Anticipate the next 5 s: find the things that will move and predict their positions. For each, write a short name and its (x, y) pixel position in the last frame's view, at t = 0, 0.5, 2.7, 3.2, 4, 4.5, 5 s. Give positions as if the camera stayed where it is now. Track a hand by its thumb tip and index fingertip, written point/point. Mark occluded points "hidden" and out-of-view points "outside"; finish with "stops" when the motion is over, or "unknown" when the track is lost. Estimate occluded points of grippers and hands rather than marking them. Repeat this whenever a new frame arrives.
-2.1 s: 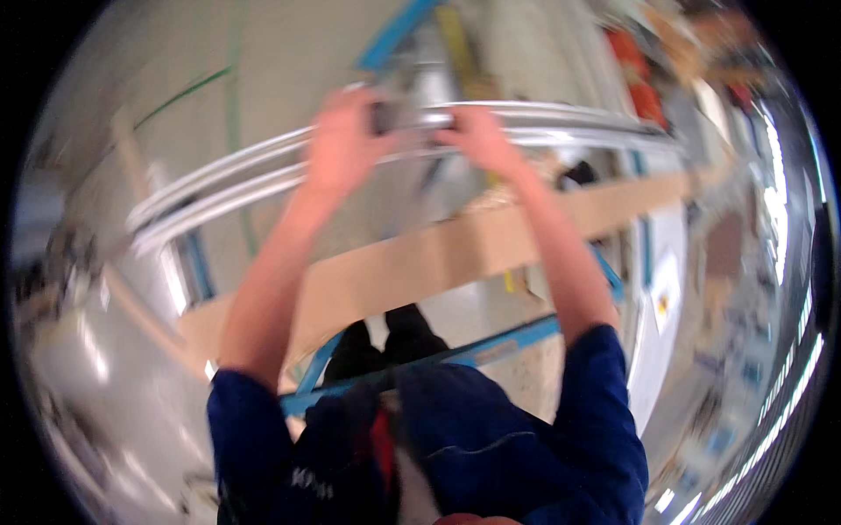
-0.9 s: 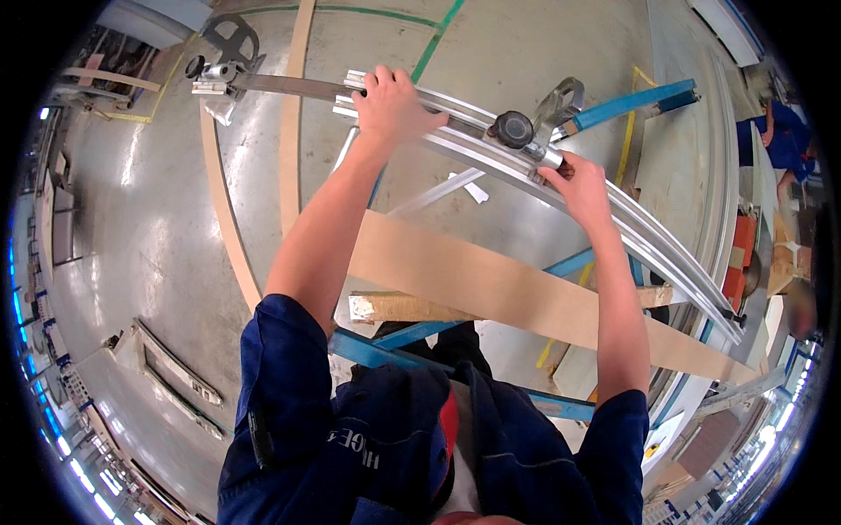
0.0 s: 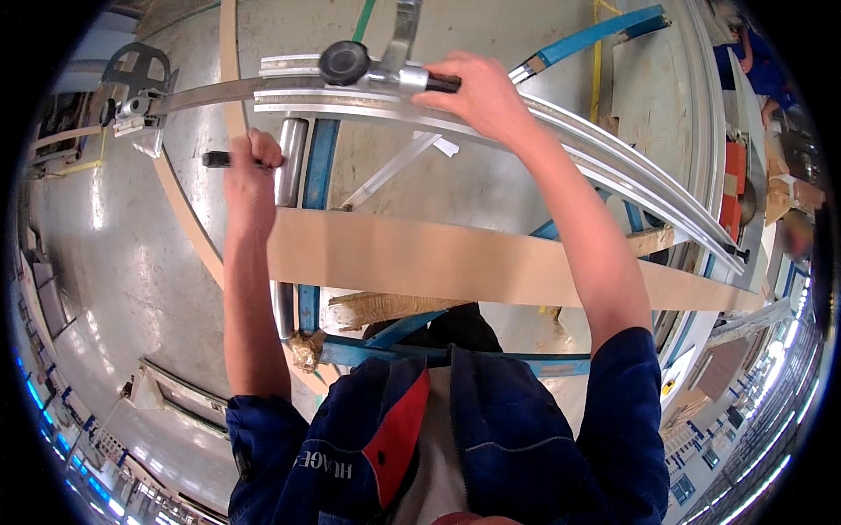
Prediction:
metal flip stop with black knob: (386, 72) (355, 72) (344, 70) (353, 69) (369, 71) stops
black marker pen: (242, 160) (273, 75) hidden hidden (266, 68) (309, 60) (311, 58)
left hand: (223, 124)/(253, 154) (298, 94)/(287, 71) unknown
right hand: (420, 102)/(433, 74) (387, 100)/(398, 70) (369, 106)/(382, 74) (386, 95)/(396, 75) (396, 91)/(415, 81) (403, 91)/(414, 79) (407, 89)/(418, 78)

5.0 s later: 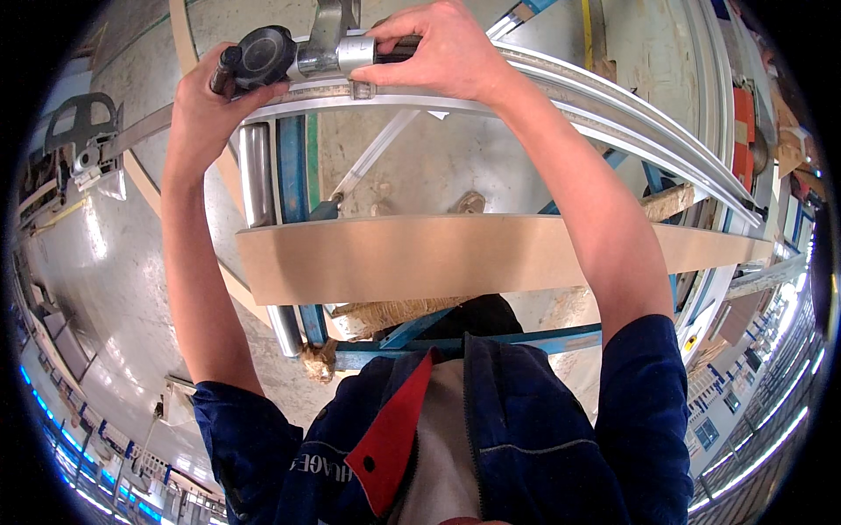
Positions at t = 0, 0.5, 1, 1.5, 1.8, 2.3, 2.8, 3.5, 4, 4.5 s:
metal flip stop with black knob: (318, 55) (325, 51) (319, 51) (333, 10) (333, 10) (333, 10) (333, 10) (333, 10) (333, 10) hidden
black marker pen: (225, 70) (280, 39) (281, 43) (504, 311) (608, 352) (696, 322) (696, 333) stops
long MDF strip: (453, 256) (453, 256) (453, 256) (453, 256) (453, 256) (453, 256) (623, 185) (647, 162) (655, 177) (673, 183)
left hand: (280, 87)/(259, 60) (289, 64)/(252, 32) (281, 76)/(264, 37) (445, 279)/(449, 266) (571, 331)/(585, 313) (610, 320)/(607, 300) (532, 200)/(532, 189) (568, 154)/(561, 149) (630, 174)/(622, 174) (618, 181)/(613, 178)
right hand: (363, 72)/(377, 53) (358, 83)/(371, 49) (360, 80)/(368, 46) (491, 318)/(490, 264) (592, 349)/(590, 335) (688, 325)/(689, 326) (679, 312)/(687, 306) (688, 256)/(700, 244) (683, 219)/(699, 199) (685, 220)/(697, 200)

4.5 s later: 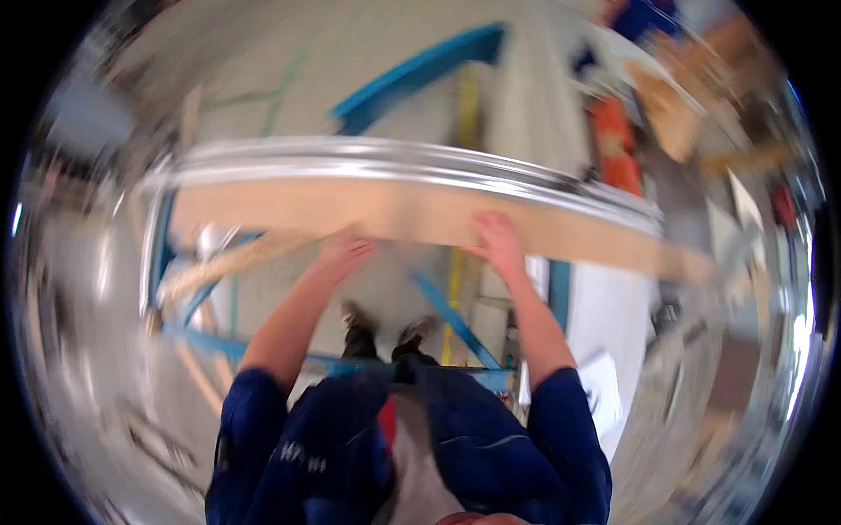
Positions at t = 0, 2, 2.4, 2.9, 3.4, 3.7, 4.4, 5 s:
metal flip stop with black knob: hidden (144, 202) (143, 183) stops
long MDF strip: (420, 213) (246, 227) (248, 229) (343, 220) (521, 212) (564, 209) (555, 206) (552, 200)
saw sliding table with aluminium fence and blue frame: (414, 164) (414, 164) (414, 164) (414, 164) (414, 164) (521, 152) stops
left hand: (350, 231)/(364, 234) (171, 228)/(172, 226) (174, 237)/(169, 231) (215, 252)/(204, 236) (467, 252)/(479, 230) (508, 175)/(518, 146) (546, 179)/(535, 149) (520, 221)/(550, 175)
right hand: (469, 249)/(475, 219) (517, 248)/(509, 248) (514, 249)/(505, 248) (491, 252)/(487, 251) (529, 255)/(543, 240) (548, 235)/(563, 198) (549, 235)/(559, 191) (547, 230)/(554, 188)

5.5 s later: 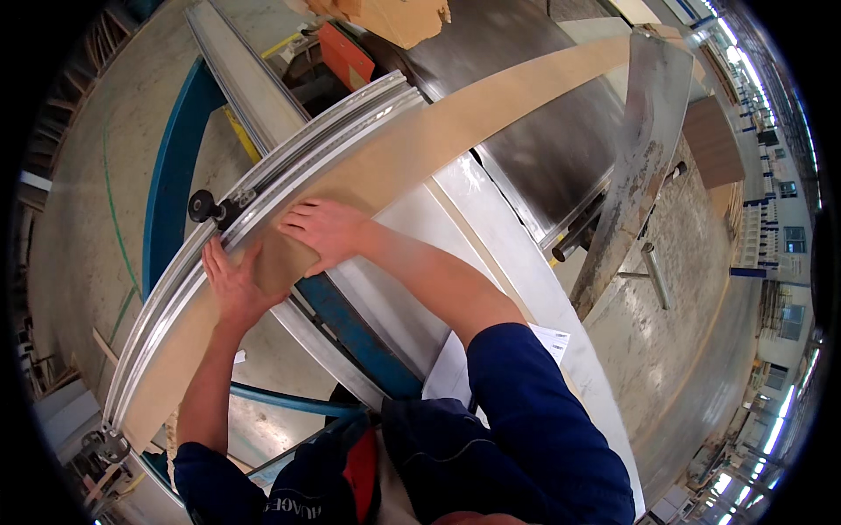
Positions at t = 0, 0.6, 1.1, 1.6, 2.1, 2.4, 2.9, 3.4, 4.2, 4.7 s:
long MDF strip: (282, 256) (277, 260) (276, 258) (278, 255) (284, 233) (283, 233) (282, 234) (282, 231) (281, 228) (288, 221)
MDF strip offcut: hidden hidden hidden hidden (563, 66) (563, 66) (563, 66) (584, 111) (562, 208) (489, 308)
saw sliding table with aluminium fence and blue frame: (208, 243) (202, 248) (203, 245) (203, 242) (209, 238) (206, 238) (202, 238) (201, 236) (232, 210) (239, 203)
left hand: (278, 290)/(258, 239) (282, 282)/(264, 235) (283, 280)/(266, 232) stops

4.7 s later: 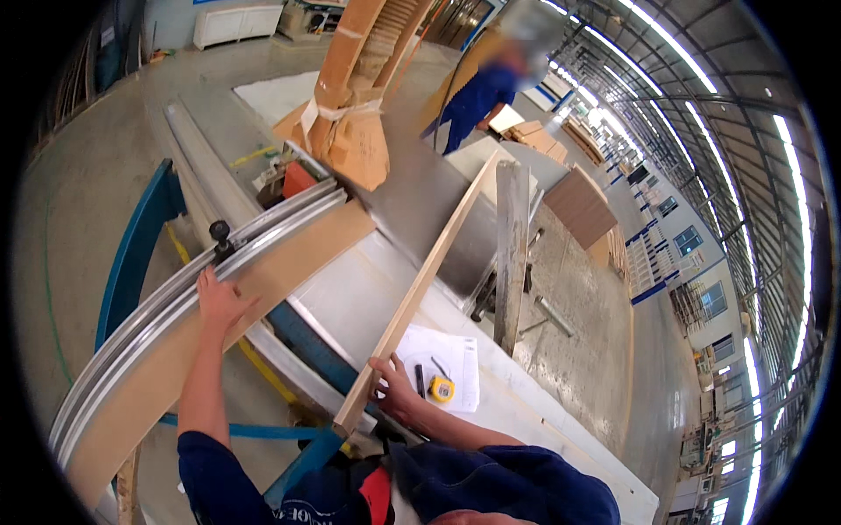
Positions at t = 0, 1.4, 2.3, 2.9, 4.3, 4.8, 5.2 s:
long MDF strip: (223, 312) (167, 387) stops
MDF strip offcut: (426, 276) (274, 450) (182, 499) (194, 464) (175, 481) (215, 454) (210, 430)
saw sliding table with aluminium fence and blue frame: (177, 291) (163, 322) stops
left hand: (256, 304)/(235, 295) outside unknown
right hand: (373, 363)/(389, 354) (330, 387)/(310, 384) (205, 504)/(206, 499) (251, 442)/(250, 438) (246, 431)/(240, 428) (238, 441)/(237, 435) (223, 441)/(220, 433)

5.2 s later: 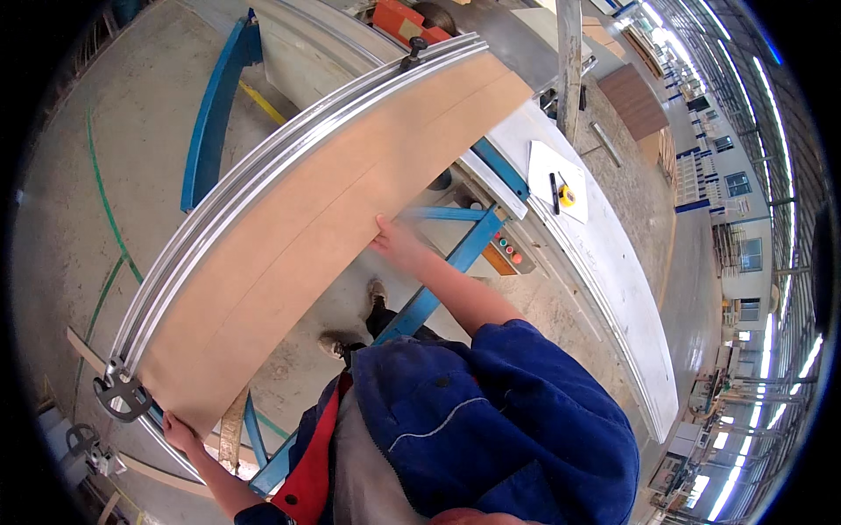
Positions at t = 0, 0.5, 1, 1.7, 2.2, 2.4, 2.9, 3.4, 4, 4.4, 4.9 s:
long MDF strip: (289, 210) (289, 210) (289, 210) (334, 175) (354, 169) (343, 165) (329, 176) (306, 195) (337, 173) stops
MDF strip offcut: (331, 243) (328, 243) (328, 257) (420, 257) (414, 266) stops
left hand: (166, 411)/(168, 407) (167, 402)/(161, 411) (314, 304)/(285, 282) (329, 221)/(324, 183) (324, 215)/(335, 182) (324, 209)/(330, 171) (330, 207)/(291, 182) (329, 217)/(314, 182) (324, 216)/(311, 171) (320, 216)/(319, 177) (336, 224)/(324, 203)
right hand: (378, 215)/(367, 217) (374, 212)/(363, 212) (407, 210)/(393, 215) (431, 206)/(432, 208) (405, 165)/(391, 137) (400, 151)/(386, 130) (392, 141)/(386, 97) (386, 160)/(352, 143) unknown

